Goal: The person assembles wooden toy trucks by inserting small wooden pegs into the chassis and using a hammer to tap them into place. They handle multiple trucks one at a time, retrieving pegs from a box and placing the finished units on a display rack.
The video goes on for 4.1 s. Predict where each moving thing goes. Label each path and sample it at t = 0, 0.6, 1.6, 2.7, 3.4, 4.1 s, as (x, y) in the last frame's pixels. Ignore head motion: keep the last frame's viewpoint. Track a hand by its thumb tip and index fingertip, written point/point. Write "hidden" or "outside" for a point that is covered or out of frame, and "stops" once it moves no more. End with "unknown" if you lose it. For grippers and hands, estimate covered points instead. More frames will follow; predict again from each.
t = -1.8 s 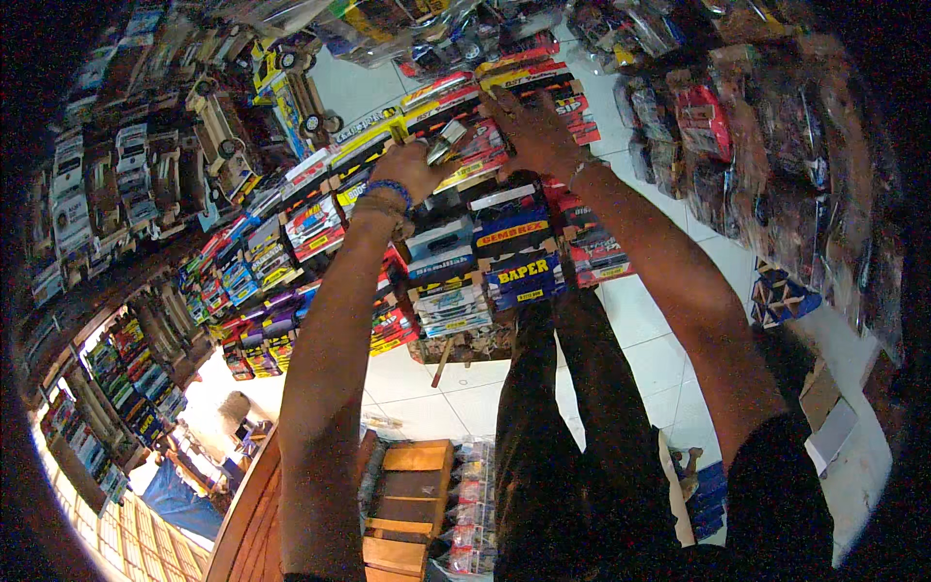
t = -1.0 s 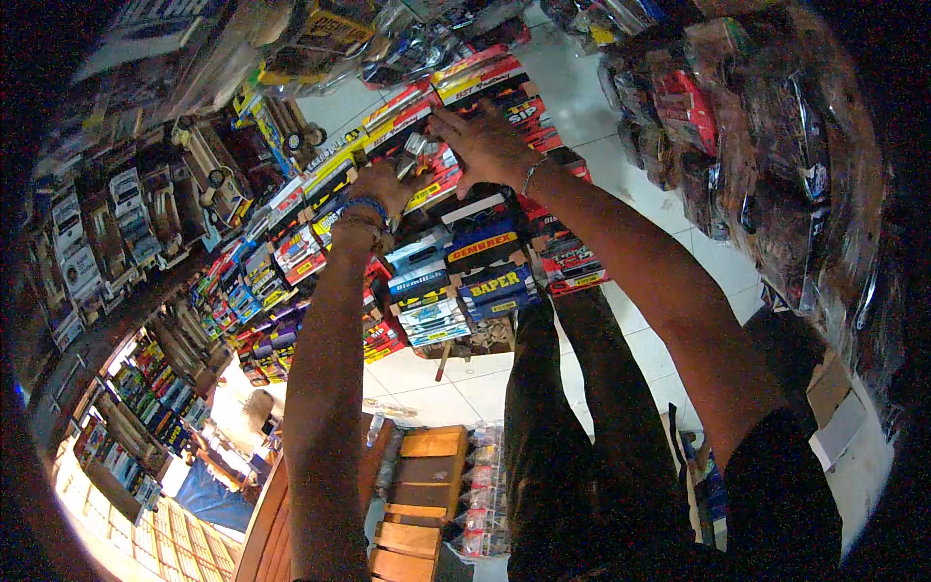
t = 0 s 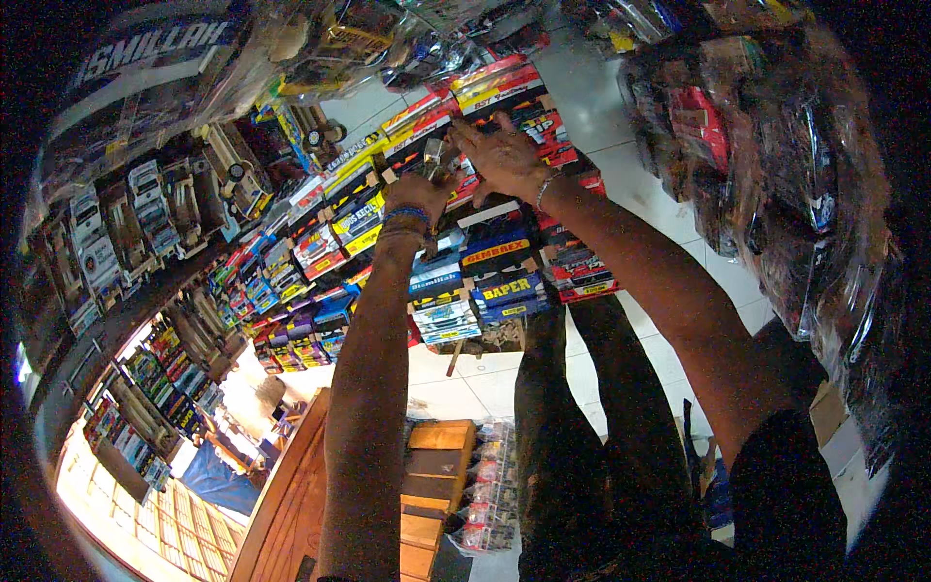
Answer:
small paintbrush with metal ferrule: (432, 166) (434, 187) (374, 191) (378, 171) (344, 195) (356, 200)
left hand: (461, 178)/(428, 179) (453, 197)/(430, 187) (374, 202)/(359, 180) (376, 192)/(355, 160) (359, 209)/(334, 196) (370, 222)/(345, 201)
right hand: (482, 205)/(453, 135) (483, 199)/(448, 128) (448, 216)/(408, 170) (445, 215)/(403, 172) (447, 218)/(403, 165) (419, 229)/(383, 160)

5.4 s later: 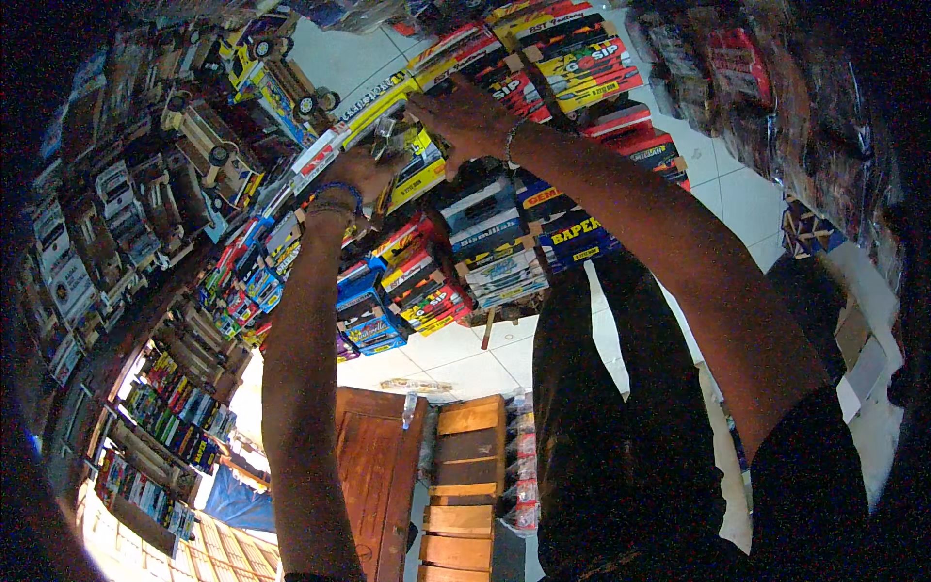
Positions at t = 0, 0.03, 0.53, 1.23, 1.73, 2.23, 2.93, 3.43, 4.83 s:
small paintbrush with metal ferrule: (381, 141) (380, 141) (387, 139) (329, 202) (336, 194) (334, 170) (342, 164) (342, 163) (504, 270)
left hand: (410, 159)/(373, 148) (411, 160)/(373, 151) (417, 148)/(373, 156) (349, 213)/(331, 196) (353, 207)/(327, 190) (341, 194)/(315, 170) (347, 185)/(313, 163) (350, 185)/(308, 165) (519, 279)/(494, 261)
right hand: (459, 176)/(412, 105) (459, 176)/(412, 105) (457, 175)/(411, 107) (435, 198)/(375, 142) (424, 202)/(373, 154) (418, 200)/(372, 156) (415, 201)/(375, 157) (416, 203)/(377, 158) (548, 281)/(517, 231)

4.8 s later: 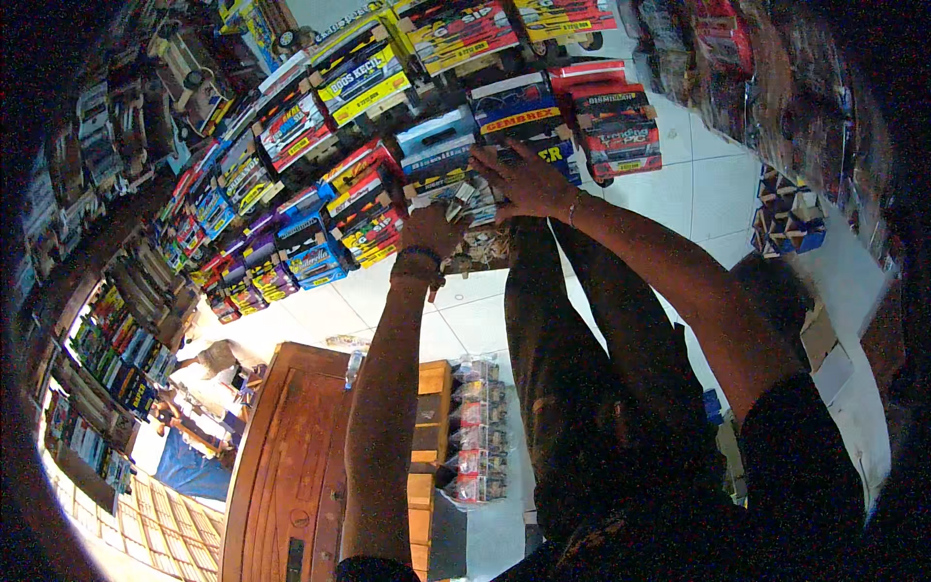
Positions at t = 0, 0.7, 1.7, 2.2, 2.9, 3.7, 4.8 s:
small paintbrush with metal ferrule: (455, 205) (446, 198) (442, 190) (449, 183) (396, 244) (388, 215) (382, 208)
left hand: (470, 213)/(446, 196) (467, 213)/(442, 202) (465, 207)/(445, 187) (473, 198)/(441, 192) (413, 244)/(387, 229) (407, 224)/(393, 198) (386, 225)/(372, 196)
right hand: (501, 221)/(473, 164) (498, 222)/(477, 169) (496, 227)/(467, 166) (497, 227)/(469, 165) (483, 240)/(452, 181) (453, 240)/(411, 179) (447, 239)/(404, 183)

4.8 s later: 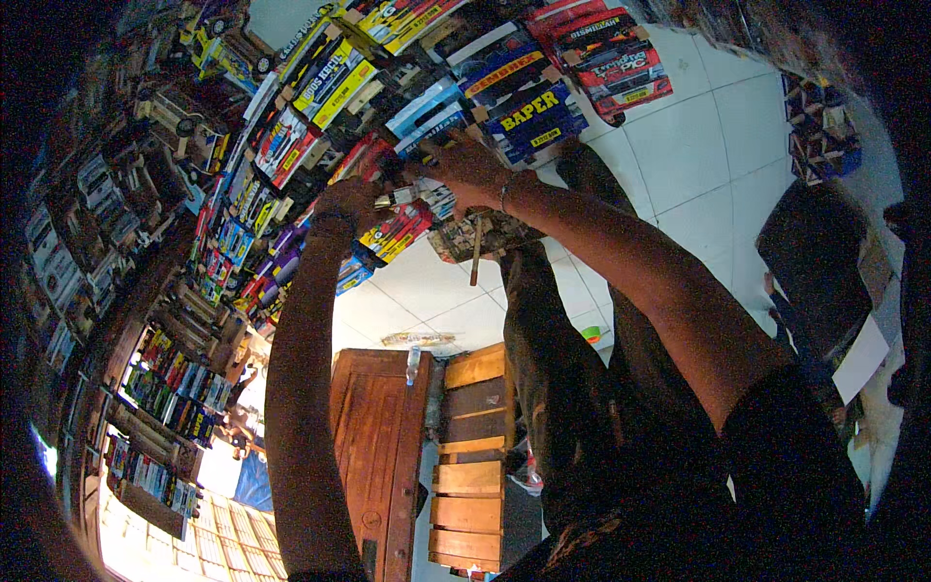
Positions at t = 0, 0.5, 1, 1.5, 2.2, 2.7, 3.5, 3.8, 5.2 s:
small paintbrush with metal ferrule: (390, 199) (391, 188) (390, 185) (397, 186) (402, 192) (399, 193) (373, 238) (387, 226) (381, 213)
left hand: (397, 215)/(379, 190) (398, 201)/(386, 152) (405, 197)/(396, 136) (396, 200)/(384, 160) (406, 207)/(388, 176) (404, 206)/(375, 190) (384, 249)/(357, 229) (396, 240)/(369, 221) (396, 227)/(371, 219)
right hand: (464, 217)/(404, 169) (465, 216)/(410, 165) (465, 214)/(410, 167) (465, 219)/(410, 170) (466, 219)/(409, 176) (473, 214)/(415, 170) (443, 229)/(381, 178) (449, 227)/(386, 173) (439, 232)/(382, 184)

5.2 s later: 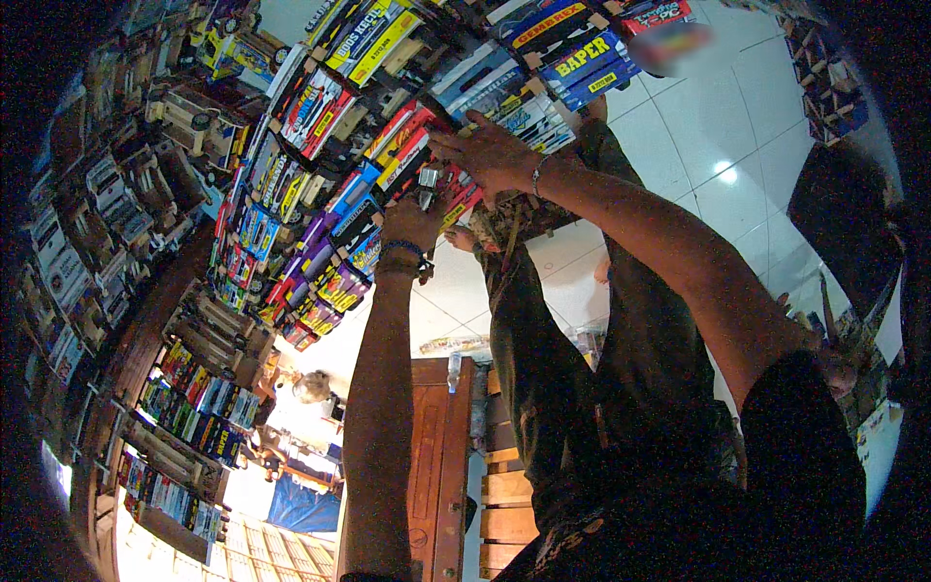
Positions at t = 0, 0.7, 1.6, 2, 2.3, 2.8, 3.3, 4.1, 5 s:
small paintbrush with metal ferrule: (426, 191) (421, 182) (373, 203) (383, 243) (389, 263) (405, 238) (403, 223) (397, 222) (377, 246)
left hand: (445, 203)/(415, 199) (449, 192)/(417, 186) (392, 228)/(375, 217) (388, 266)/(379, 264) (412, 260)/(390, 261) (422, 249)/(396, 234) (412, 243)/(391, 221) (408, 231)/(384, 221) (397, 245)/(378, 235)
right hand: (495, 203)/(430, 152) (489, 205)/(430, 147) (398, 166)/(386, 146) (418, 179)/(401, 166) (449, 196)/(415, 179) (472, 210)/(400, 191) (463, 215)/(404, 189) (441, 206)/(410, 193) (463, 208)/(396, 189)

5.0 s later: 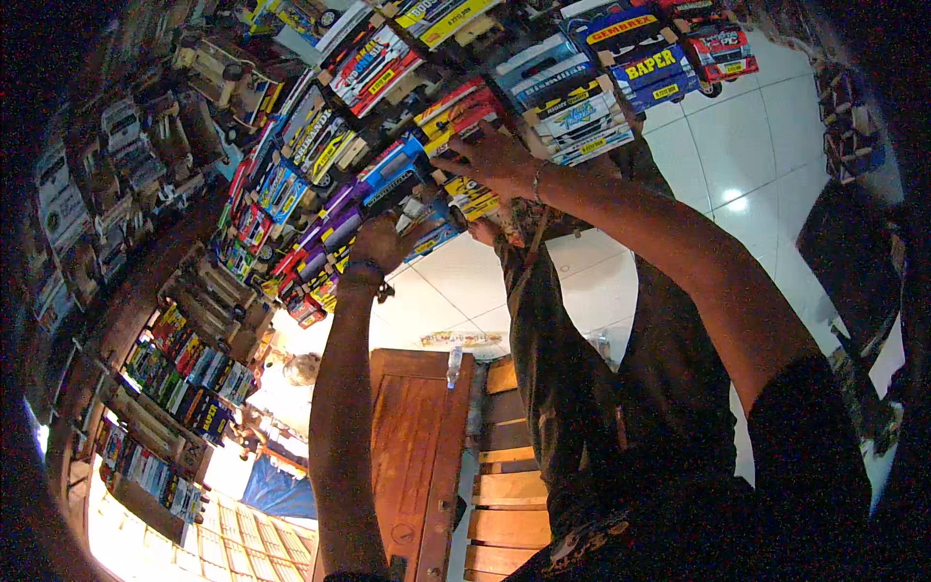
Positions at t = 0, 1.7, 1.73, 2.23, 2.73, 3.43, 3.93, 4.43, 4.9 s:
small paintbrush with metal ferrule: (404, 220) (350, 57) (350, 56) (350, 50) (355, 49) (315, 107) (316, 107) (308, 94) (309, 88)
left hand: (427, 220)/(405, 209) (380, 70)/(341, 74) (380, 69)/(340, 73) (383, 67)/(343, 85) (391, 56)/(350, 81) (327, 125)/(301, 119) (319, 126)/(301, 111) (321, 110)/(293, 105) (320, 107)/(288, 99)
right hand: (497, 193)/(432, 164) (433, 80)/(371, 20) (434, 80)/(371, 20) (435, 83)/(371, 22) (433, 82)/(371, 26) (406, 106)/(346, 64) (401, 109)/(336, 72) stops

